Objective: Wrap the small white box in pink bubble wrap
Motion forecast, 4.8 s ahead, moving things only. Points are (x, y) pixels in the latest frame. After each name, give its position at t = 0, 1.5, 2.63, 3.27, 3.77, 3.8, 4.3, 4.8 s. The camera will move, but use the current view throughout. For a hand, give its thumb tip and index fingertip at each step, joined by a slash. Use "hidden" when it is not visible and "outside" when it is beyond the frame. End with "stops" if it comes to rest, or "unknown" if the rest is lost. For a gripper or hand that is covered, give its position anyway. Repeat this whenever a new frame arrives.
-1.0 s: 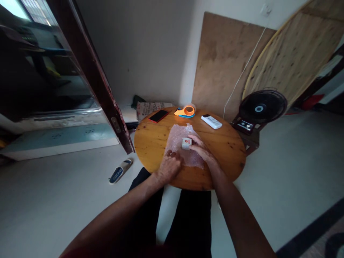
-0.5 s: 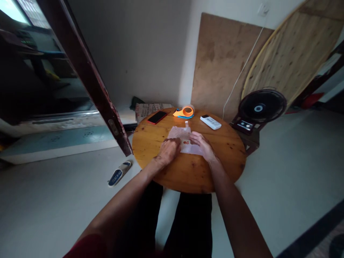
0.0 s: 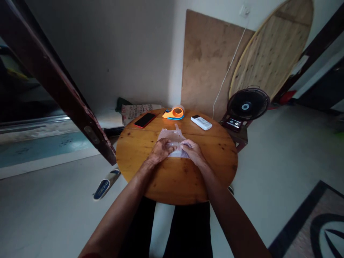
pink bubble wrap sheet: (174, 143) (173, 147) (169, 147) (175, 147) (176, 146) (176, 145) (177, 144) (183, 147)
left hand: (176, 148)/(173, 145) (175, 148)/(171, 149) (164, 152)/(158, 154) unknown
right hand: (181, 145)/(180, 145) (178, 149)/(176, 144) (173, 155)/(174, 151) (173, 155)/(173, 150) (178, 155)/(175, 144) (178, 154)/(175, 143) (184, 148)/(180, 144) (188, 148)/(192, 142)

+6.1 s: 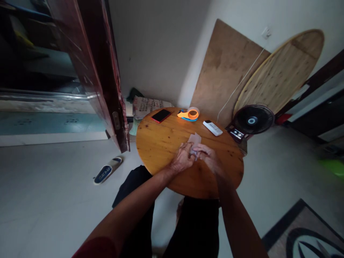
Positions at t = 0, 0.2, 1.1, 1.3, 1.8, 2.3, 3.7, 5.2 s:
small white box: hidden (193, 151) hidden hidden hidden hidden (193, 155) (194, 158)
pink bubble wrap sheet: (194, 145) (194, 147) (192, 146) (192, 146) (192, 144) (192, 144) (193, 155) (194, 157)
left hand: (193, 155)/(195, 144) (192, 155)/(194, 146) (192, 154)/(193, 151) (192, 154)/(193, 150) (194, 154)/(196, 150) (194, 154)/(196, 149) (189, 154)/(191, 152) (196, 162)/(197, 152)
right hand: (198, 153)/(194, 145) (195, 154)/(192, 146) (201, 149)/(200, 143) (199, 149)/(197, 146) (200, 145)/(198, 144) (193, 144)/(194, 146) (194, 161)/(192, 150) (198, 157)/(194, 151)

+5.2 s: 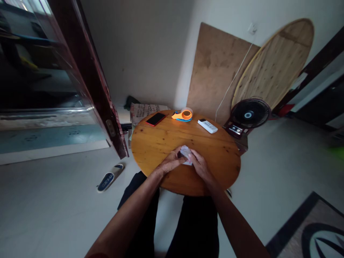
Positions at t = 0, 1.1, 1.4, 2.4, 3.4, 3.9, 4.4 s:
left hand: (187, 160)/(189, 150) (187, 158)/(189, 150) (188, 157)/(189, 149) (187, 152)/(186, 148) (189, 156)/(183, 142) (184, 152)/(179, 142) (182, 155)/(180, 144)
right hand: (189, 155)/(186, 150) (189, 156)/(185, 153) (188, 160)/(185, 151) (189, 168)/(185, 154) (190, 155)/(191, 147) (195, 153)/(196, 146) (195, 154)/(199, 146)

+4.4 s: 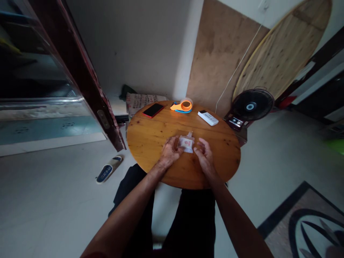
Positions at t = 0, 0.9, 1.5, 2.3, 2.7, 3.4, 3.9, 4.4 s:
left hand: (181, 148)/(180, 137) (182, 147)/(182, 137) (183, 145)/(187, 139) stops
right hand: (195, 148)/(199, 139) (192, 144)/(193, 139) (187, 128)/(188, 125) (189, 135)/(184, 131) (193, 130)/(191, 127) (188, 133)/(186, 131) stops

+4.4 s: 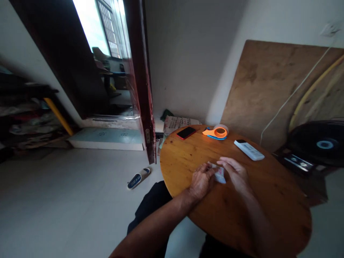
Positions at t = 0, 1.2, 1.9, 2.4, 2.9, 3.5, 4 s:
right hand: (220, 161)/(218, 160) (220, 165)/(217, 162) (227, 161)/(226, 159) (217, 169)/(215, 164) (215, 170)/(214, 162) (219, 167)/(218, 159) (225, 161)/(227, 156)

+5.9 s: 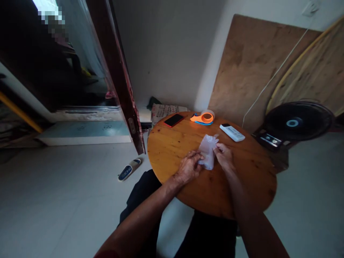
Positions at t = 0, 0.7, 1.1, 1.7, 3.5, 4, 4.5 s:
small white box: (205, 160) (206, 157) (206, 157) (206, 157) hidden (240, 158) (240, 158)
pink bubble wrap sheet: (207, 152) (205, 156) (205, 152) (210, 152) (202, 154) stops
left hand: (198, 166)/(204, 160) (192, 154)/(191, 156) (183, 150)/(182, 146) (192, 157)/(195, 156) (199, 172)/(192, 153) (196, 172)/(192, 153) (199, 171)/(192, 154)
right hand: (214, 148)/(212, 146) (212, 149)/(210, 150) (222, 151)/(218, 151) (223, 152)/(220, 153) unknown

